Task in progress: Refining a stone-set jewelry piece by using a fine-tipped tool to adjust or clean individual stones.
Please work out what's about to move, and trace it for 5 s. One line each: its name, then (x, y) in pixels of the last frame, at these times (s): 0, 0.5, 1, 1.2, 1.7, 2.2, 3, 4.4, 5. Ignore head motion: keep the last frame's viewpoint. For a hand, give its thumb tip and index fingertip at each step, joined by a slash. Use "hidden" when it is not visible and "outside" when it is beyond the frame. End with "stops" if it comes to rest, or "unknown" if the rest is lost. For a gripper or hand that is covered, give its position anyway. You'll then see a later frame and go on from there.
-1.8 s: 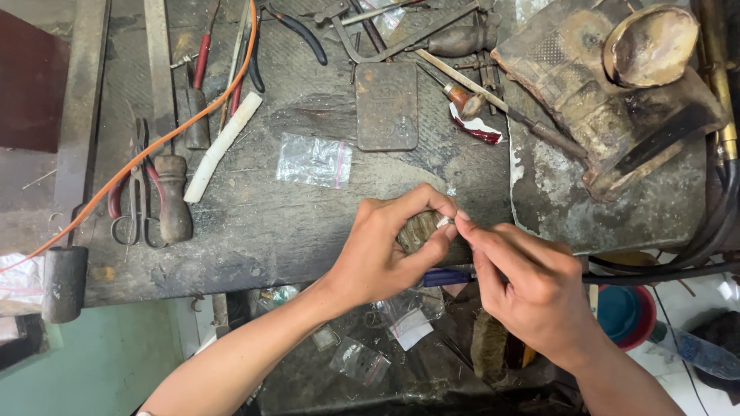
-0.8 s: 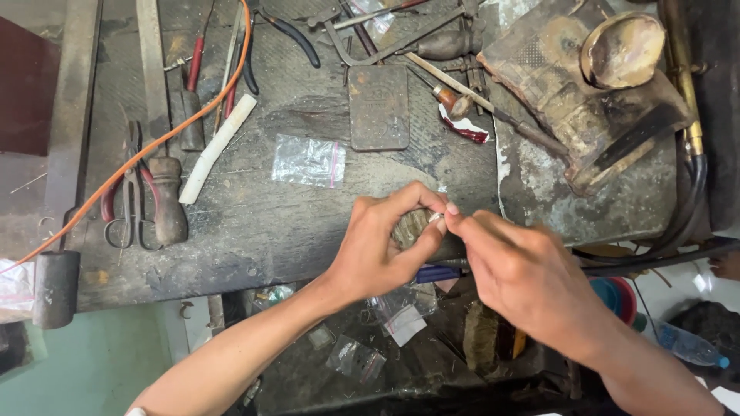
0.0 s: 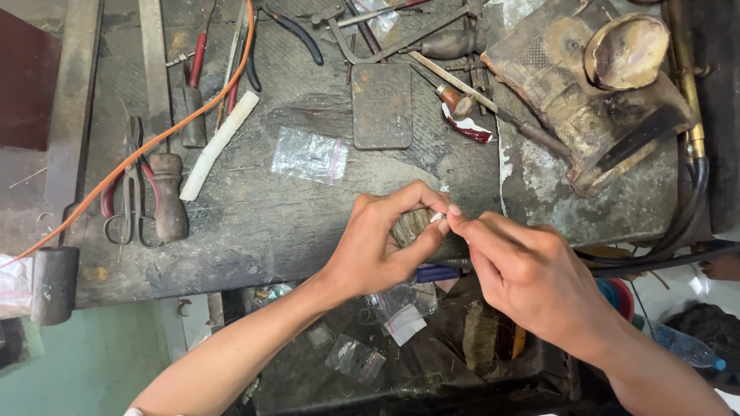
square stone-set silver ring: (437, 217) (438, 216) (438, 221) (438, 219) (443, 210) (453, 210) (468, 231) (436, 208) (435, 208)
fine-tipped metal tool: hidden hidden hidden hidden (487, 217) (497, 215) (512, 233) (451, 215) hidden
left hand: (443, 224)/(447, 217) (444, 223)/(447, 219) (442, 224)/(449, 218) (443, 226)/(451, 216) (451, 224)/(459, 200) (454, 228)/(452, 190) (464, 245)/(471, 210) (433, 227)/(446, 200) (431, 230)/(444, 200)
right hand: (466, 243)/(449, 218) (468, 245)/(449, 215) (473, 249)/(448, 211) (466, 245)/(451, 220) (460, 219)/(469, 196) (470, 219)/(475, 202) (482, 240)/(490, 222) (455, 223)/(455, 216) (455, 216)/(453, 213)

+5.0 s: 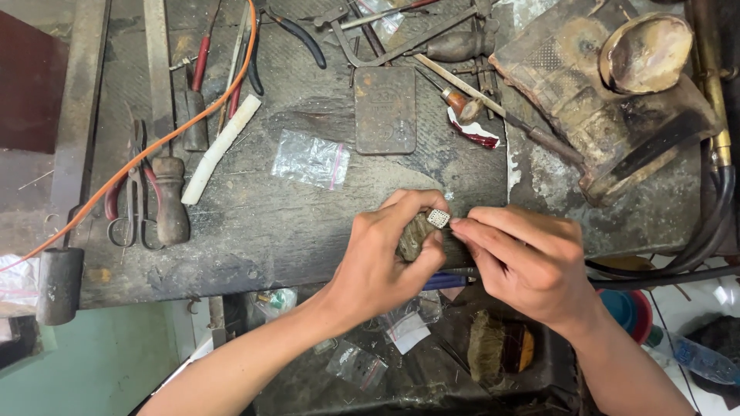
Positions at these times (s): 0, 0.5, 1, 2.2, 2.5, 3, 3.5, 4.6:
square stone-set silver ring: (438, 217) (440, 219) (438, 218) (437, 220) (436, 218) (429, 211) (420, 200) (409, 190)
left hand: (434, 240)/(448, 209) (436, 240)/(447, 209) (436, 240)/(448, 206) (432, 234)/(449, 214) (431, 237)/(447, 214) (431, 223)/(438, 199) (423, 210)/(422, 185) (412, 201)/(408, 181)
right hand: (459, 226)/(457, 223) (466, 220)/(456, 223) (475, 218)/(453, 224) (467, 219)/(456, 238) (468, 222)/(458, 234) (503, 207)/(485, 191) (448, 142)/(421, 131) (488, 212)/(466, 196)

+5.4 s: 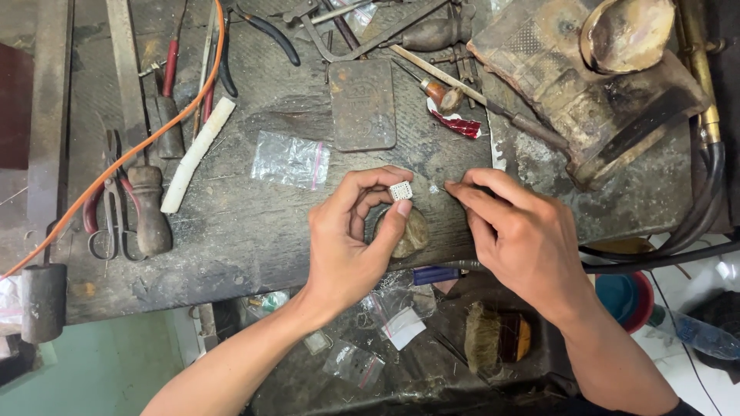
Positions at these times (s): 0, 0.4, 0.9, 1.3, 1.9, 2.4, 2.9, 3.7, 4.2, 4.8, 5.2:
square stone-set silver ring: (401, 191) (404, 194) (421, 214) stops
fine-tipped metal tool: hidden hidden (459, 206) (452, 219) (444, 220) (444, 223) (447, 226) hidden hidden hidden hidden
left hand: (403, 202)/(401, 179) (408, 205)/(403, 183) (415, 231)/(428, 203) (416, 234)/(427, 206) (420, 234)/(428, 206) (434, 224)/(426, 207) (433, 224)/(424, 210) (431, 223)/(425, 211) stops
right hand: (471, 201)/(449, 187) (468, 200)/(451, 188) (476, 212)/(464, 198) (469, 223)/(455, 208) (462, 228)/(446, 209) stops

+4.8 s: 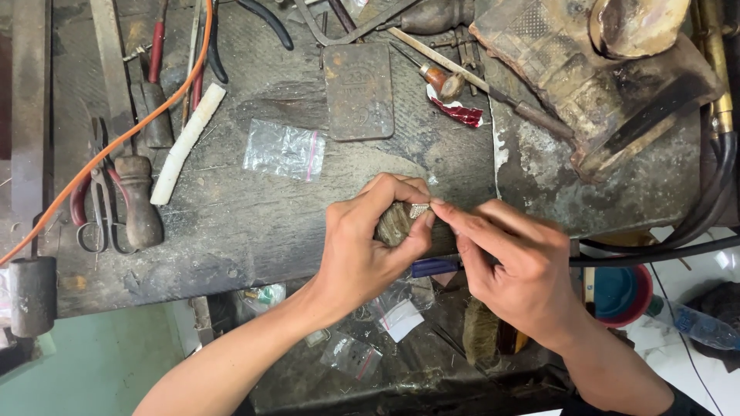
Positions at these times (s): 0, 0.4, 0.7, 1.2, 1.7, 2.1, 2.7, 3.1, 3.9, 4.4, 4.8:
right hand: (461, 221)/(439, 202) (464, 223)/(440, 202) (460, 226)/(437, 203) (461, 222)/(437, 202) (460, 221)/(437, 203) (461, 220)/(439, 202) (460, 222)/(439, 203) (459, 223)/(439, 204) (462, 221)/(439, 202) (470, 212)/(451, 193) (457, 241)/(444, 232)

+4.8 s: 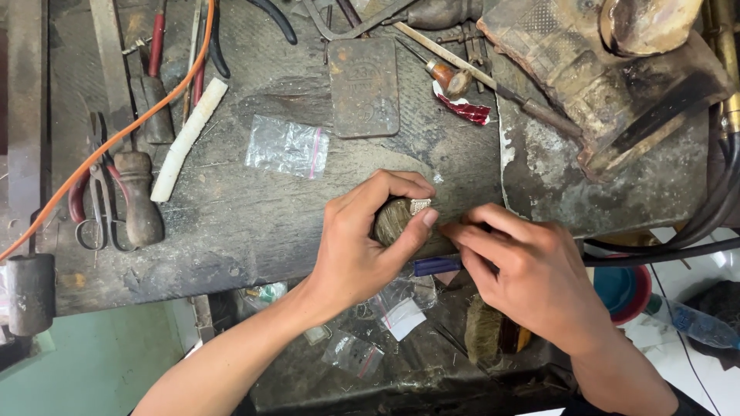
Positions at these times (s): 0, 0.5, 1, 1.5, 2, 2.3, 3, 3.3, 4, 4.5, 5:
right hand: (462, 241)/(449, 231) (460, 238)/(448, 229) (482, 224)/(465, 209) (469, 218)/(449, 202) (470, 216)/(444, 202) (471, 218)/(443, 202) (467, 215)/(441, 201) (464, 220)/(441, 203) (458, 228)/(440, 215) (461, 238)/(436, 210) (455, 237)/(437, 219)

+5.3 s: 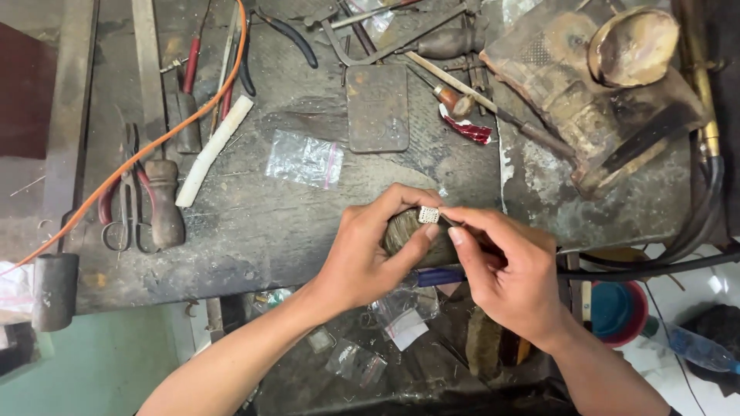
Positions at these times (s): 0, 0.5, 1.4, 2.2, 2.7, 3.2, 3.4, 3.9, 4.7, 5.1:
fine-tipped metal tool: (450, 222) (453, 218) (454, 218) (453, 233) (438, 230) (434, 225) (433, 223) (433, 224) (434, 226) (456, 178)
left hand: (436, 227)/(437, 204) (435, 224)/(436, 201) (436, 224)/(444, 199) (428, 218)/(442, 193) (421, 212)/(438, 191) (417, 223)/(431, 204) stops
right hand: (457, 232)/(444, 213) (457, 231)/(450, 211) (458, 233)/(449, 212) (460, 227)/(453, 218) (441, 231)/(444, 222) (446, 237)/(438, 223) (442, 239)/(438, 223) (440, 235)/(438, 220) (443, 236)/(441, 222) (470, 188)/(458, 168)

